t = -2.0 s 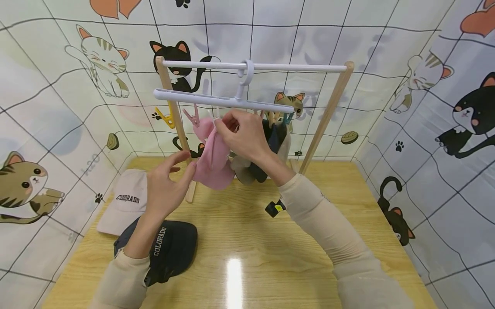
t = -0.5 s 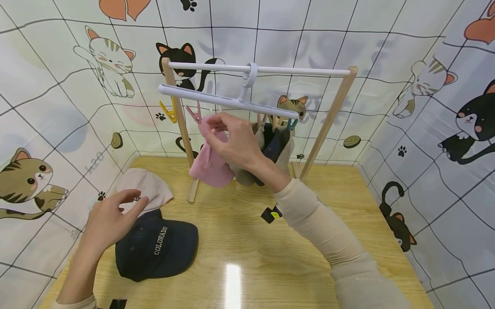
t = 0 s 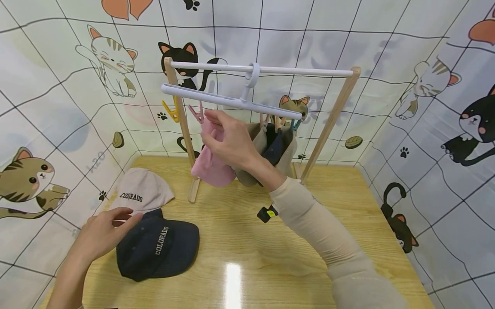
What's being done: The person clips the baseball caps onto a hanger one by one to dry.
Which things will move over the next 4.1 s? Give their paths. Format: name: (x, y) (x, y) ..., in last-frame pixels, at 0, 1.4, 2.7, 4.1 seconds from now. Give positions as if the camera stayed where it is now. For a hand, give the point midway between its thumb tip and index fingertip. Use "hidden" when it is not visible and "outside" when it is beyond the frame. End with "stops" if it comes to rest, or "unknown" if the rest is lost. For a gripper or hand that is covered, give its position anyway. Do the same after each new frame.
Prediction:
navy COLORADO baseball cap: (156, 245) (162, 241) (178, 221) (196, 203)
left hand: (140, 214) (140, 222) (173, 197) (195, 182)
right hand: (207, 123) (203, 113) (191, 109) (197, 118)

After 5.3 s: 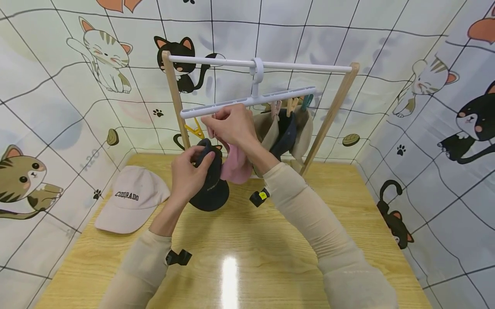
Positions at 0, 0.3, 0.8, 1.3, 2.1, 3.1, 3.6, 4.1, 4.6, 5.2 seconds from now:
left hand: (214, 151) (216, 149) (219, 149) (219, 149) (219, 146) (214, 143) (215, 143) (215, 141) (212, 138) (212, 138)

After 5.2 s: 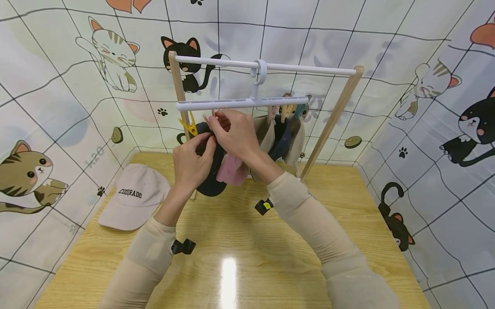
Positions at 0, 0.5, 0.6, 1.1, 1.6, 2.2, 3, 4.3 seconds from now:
navy COLORADO baseball cap: (213, 166) (214, 166) (214, 167) (212, 165) (212, 162) (204, 166) stops
left hand: (216, 137) (218, 139) (218, 139) (214, 140) (210, 144) (177, 152) (140, 170) (147, 165)
right hand: (214, 119) (217, 119) (217, 120) (216, 121) (214, 126) (203, 129) (195, 124) (183, 113)

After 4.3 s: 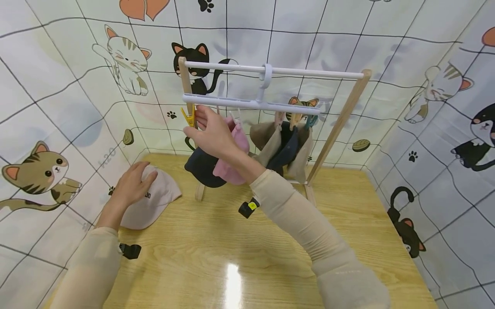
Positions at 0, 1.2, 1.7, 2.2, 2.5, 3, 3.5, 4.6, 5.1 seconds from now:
pale pink COLORADO baseball cap: (152, 197) (157, 198) (158, 195) (158, 194) (157, 194) (154, 201) (150, 211) (169, 197) (176, 195)
left hand: (156, 166) (162, 173) (158, 170) (158, 169) (156, 168) (156, 171) (157, 181) (167, 169) (177, 167)

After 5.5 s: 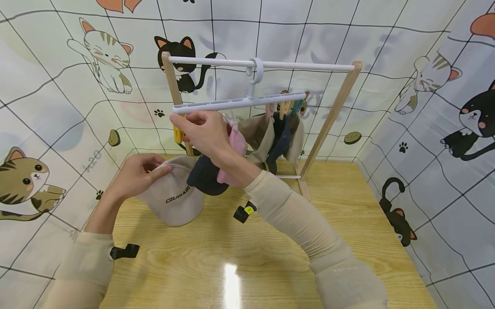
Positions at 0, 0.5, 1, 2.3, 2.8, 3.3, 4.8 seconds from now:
pale pink COLORADO baseball cap: (174, 192) (179, 191) (187, 189) (204, 175) (206, 174) (207, 176) (208, 181)
white hanger with colored clips: (247, 101) (249, 102) (254, 99) (268, 98) stops
left hand: (173, 169) (179, 167) (186, 164) (204, 146) (210, 144) stops
right hand: (178, 121) (181, 124) (187, 124) (207, 121) (208, 121) (209, 121) (212, 124)

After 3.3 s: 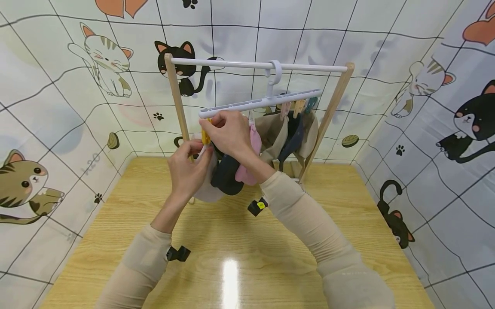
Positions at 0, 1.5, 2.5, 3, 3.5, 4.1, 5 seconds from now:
pale pink COLORADO baseball cap: (206, 179) (207, 184) (207, 182) (206, 176) (204, 168) (203, 164) (198, 151)
left hand: (210, 149) (213, 147) (212, 147) (210, 144) (206, 140) (201, 143) (191, 130)
right hand: (208, 124) (211, 128) (212, 130) (223, 139) (241, 162) (260, 181) (271, 194)

